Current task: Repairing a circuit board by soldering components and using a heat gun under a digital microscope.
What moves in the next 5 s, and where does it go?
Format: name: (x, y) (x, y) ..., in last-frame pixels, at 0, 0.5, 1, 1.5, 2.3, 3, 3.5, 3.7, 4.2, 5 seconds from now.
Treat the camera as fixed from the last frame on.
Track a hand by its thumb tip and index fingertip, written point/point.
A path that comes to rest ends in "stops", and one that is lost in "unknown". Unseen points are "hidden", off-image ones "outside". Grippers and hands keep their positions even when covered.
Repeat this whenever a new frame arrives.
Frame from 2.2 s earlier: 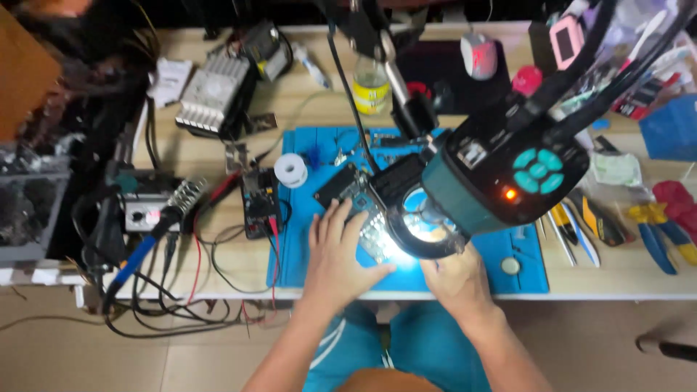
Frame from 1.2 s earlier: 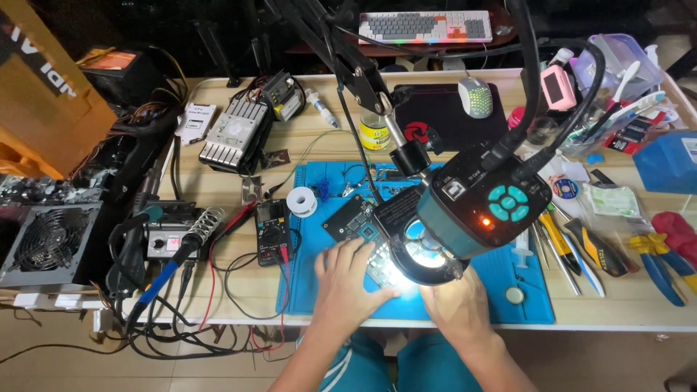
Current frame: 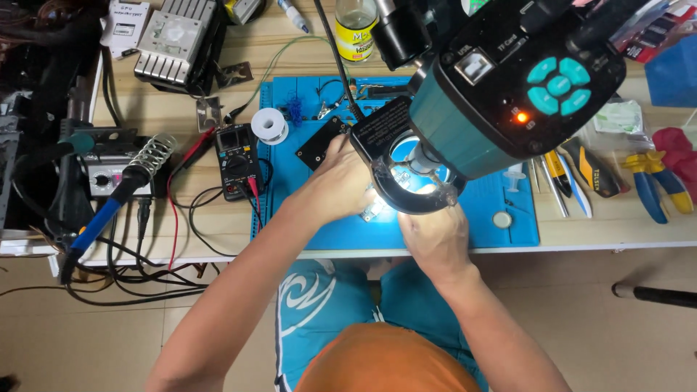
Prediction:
left hand: (374, 198)/(370, 182) (369, 188)/(371, 178) (369, 176)/(376, 164) (367, 164)/(380, 151) (391, 104)/(383, 86) (375, 222)/(339, 164) (374, 223)/(342, 169) (374, 224)/(343, 170) stops
right hand: (420, 201)/(415, 223) (416, 195)/(409, 221) (421, 195)/(418, 222) (423, 199)/(419, 220) (425, 203)/(420, 222) (419, 202)/(414, 225) (421, 197)/(418, 228) (420, 194)/(420, 225) (404, 197)/(409, 223) (418, 205)/(422, 231)

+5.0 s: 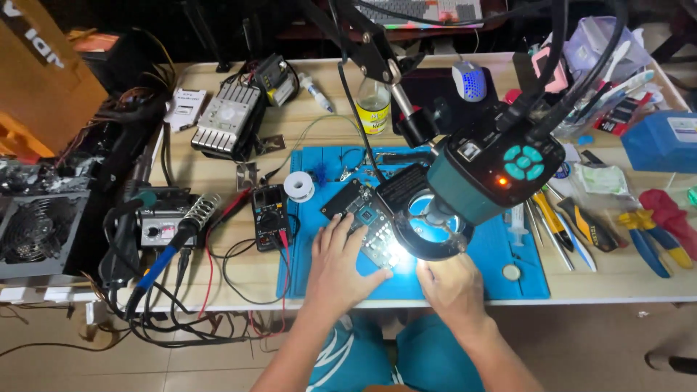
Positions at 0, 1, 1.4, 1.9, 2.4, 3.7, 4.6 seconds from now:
right hand: (432, 256)/(437, 280) (427, 255)/(435, 280) (423, 253)/(430, 270) (420, 256)/(430, 271) (430, 258)/(437, 276) (420, 252)/(424, 267) (433, 219)/(436, 229)

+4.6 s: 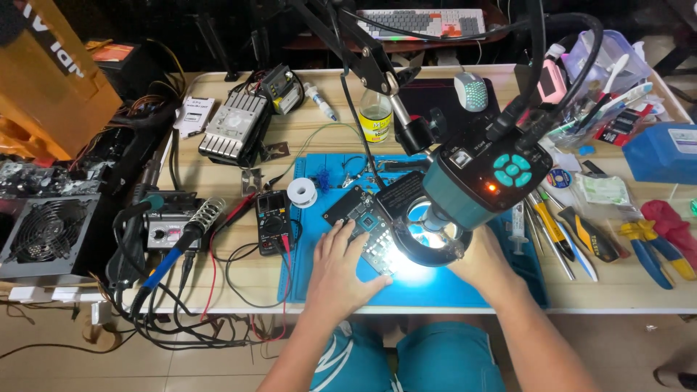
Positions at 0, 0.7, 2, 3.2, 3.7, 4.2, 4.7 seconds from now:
right hand: (434, 228)/(437, 238) (456, 228)/(459, 235) (455, 249)/(458, 254) (458, 260)/(460, 264) (457, 261)/(459, 265) (457, 260)/(459, 264) (456, 256)/(459, 260)

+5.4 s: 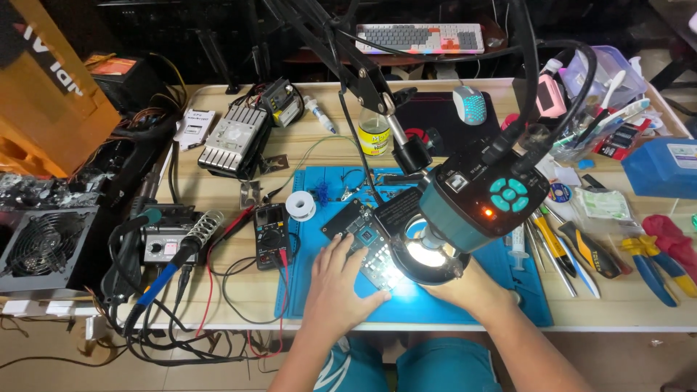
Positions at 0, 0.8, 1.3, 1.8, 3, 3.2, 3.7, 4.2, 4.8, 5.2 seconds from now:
right hand: (454, 276)/(457, 280) (455, 281)/(458, 283) (454, 285)/(457, 287) (454, 289)/(458, 290) (454, 291)/(457, 291) (454, 291)/(456, 292) (453, 294)/(456, 295) (452, 298)/(455, 298) (452, 302)/(454, 301) (451, 304)/(454, 304)

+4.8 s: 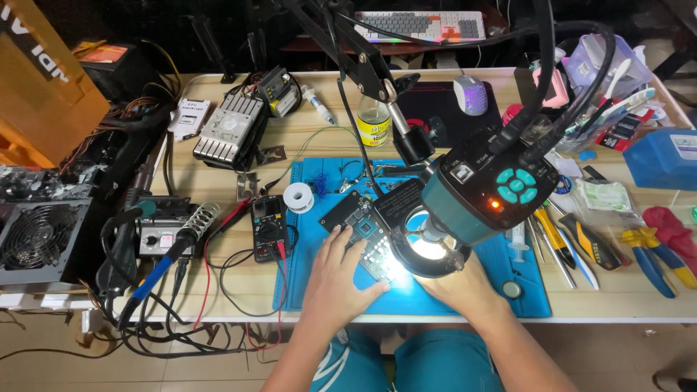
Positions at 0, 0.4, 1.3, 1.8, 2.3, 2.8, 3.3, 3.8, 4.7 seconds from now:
right hand: (450, 294)/(453, 294) (449, 296)/(452, 296) (445, 299)/(448, 298) (423, 269)/(426, 267) (420, 272)/(426, 257) (421, 273)/(425, 275) (452, 260)/(454, 273) (430, 262)/(431, 274) (429, 229)/(428, 240)

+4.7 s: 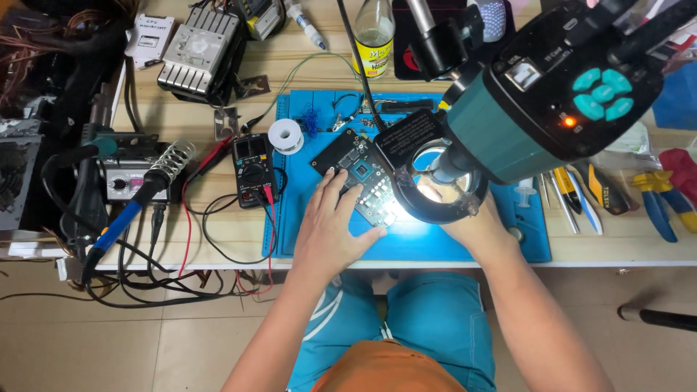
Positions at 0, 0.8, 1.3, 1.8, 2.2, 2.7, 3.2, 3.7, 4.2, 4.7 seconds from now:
white and blue toothbrush: (583, 199) (583, 199) (583, 199) (583, 199) (583, 199) (576, 185) (593, 184) (536, 220) (494, 236) (484, 249)
white cotton swab: hidden hidden hidden (455, 210) (515, 187) (508, 185) stops
left hand: (382, 233)/(359, 188) (382, 234)/(358, 190) (383, 234)/(357, 190) (382, 232)/(359, 189) (381, 231)/(360, 188) (381, 232)/(359, 188) (380, 233)/(359, 191) (450, 273)/(450, 252) (486, 216)/(488, 210) (484, 234)/(487, 234)
right hand: (432, 168)/(430, 180) (427, 181)/(427, 196) (421, 181)/(423, 195) (450, 218)/(449, 223) (520, 192)/(520, 189) (588, 214)/(594, 201) (606, 214)/(608, 203) (558, 255)/(560, 248) (501, 268)/(510, 264) (502, 217)/(504, 193)

